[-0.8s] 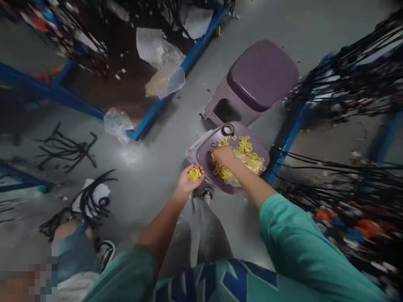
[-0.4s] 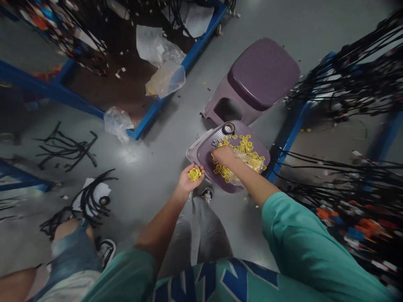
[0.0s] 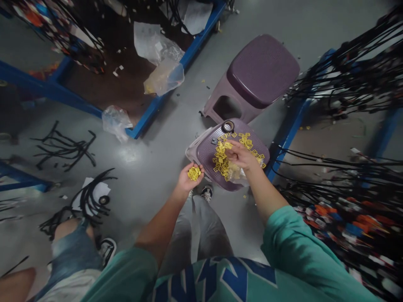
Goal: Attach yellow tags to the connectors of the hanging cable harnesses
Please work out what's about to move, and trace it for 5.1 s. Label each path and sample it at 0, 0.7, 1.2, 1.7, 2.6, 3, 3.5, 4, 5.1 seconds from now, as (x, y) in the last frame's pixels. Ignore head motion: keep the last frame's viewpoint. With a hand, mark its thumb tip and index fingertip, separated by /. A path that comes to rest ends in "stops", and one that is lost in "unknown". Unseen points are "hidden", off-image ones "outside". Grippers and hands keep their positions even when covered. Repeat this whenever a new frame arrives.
right hand: (229, 149)/(224, 146) (220, 158)/(220, 156) (234, 146)/(231, 150) (223, 145)/(223, 145) (218, 150)/(218, 142) (217, 149)/(219, 143) (219, 149)/(218, 144) (229, 144)/(233, 144) (224, 149)/(221, 148)

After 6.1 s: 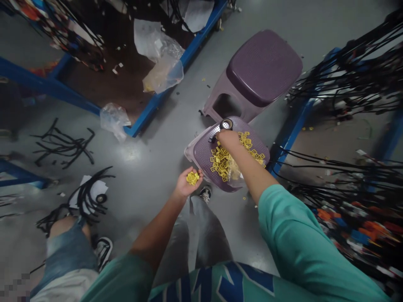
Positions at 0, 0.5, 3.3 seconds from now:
handful of yellow tags: (193, 178) (182, 173) hidden
handful of yellow tags: (220, 143) (231, 145) hidden
left hand: (193, 169)/(194, 172) (181, 164)/(182, 166) (138, 70)/(141, 69)
right hand: (221, 138)/(218, 139) (229, 137)/(228, 138) (156, 64)/(152, 63)

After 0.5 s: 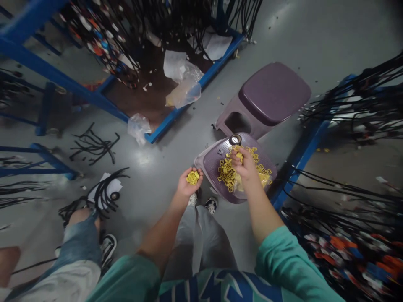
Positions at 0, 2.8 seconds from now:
left hand: (192, 169)/(194, 171) (165, 89)/(168, 88)
right hand: (237, 150)/(236, 151) (180, 85)/(177, 84)

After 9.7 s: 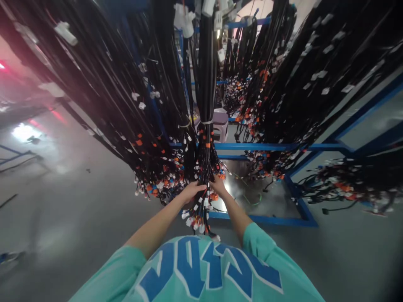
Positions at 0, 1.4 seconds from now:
tied bundle of black cable harnesses: (203, 180) (189, 176)
left hand: (208, 186)/(207, 187) (186, 202)/(188, 200)
right hand: (205, 181)/(207, 177) (210, 173)/(209, 176)

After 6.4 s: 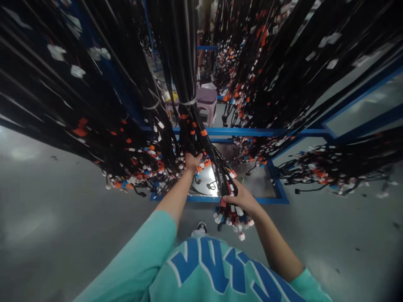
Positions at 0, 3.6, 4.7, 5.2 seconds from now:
tied bundle of black cable harnesses: (217, 168) (163, 205) hidden hidden
cable harness with orange and blue connectors: (199, 167) (115, 193) hidden hidden
left hand: (202, 154)/(196, 150) (140, 196)/(158, 171) unknown
right hand: (223, 197)/(224, 184) (170, 191)/(157, 201) unknown

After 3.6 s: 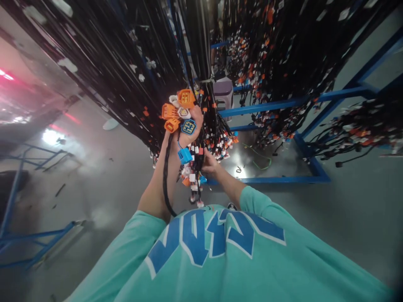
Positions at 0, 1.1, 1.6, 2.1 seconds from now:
tied bundle of black cable harnesses: (198, 155) hidden hidden (212, 147)
cable harness with orange and blue connectors: (179, 119) hidden hidden (201, 168)

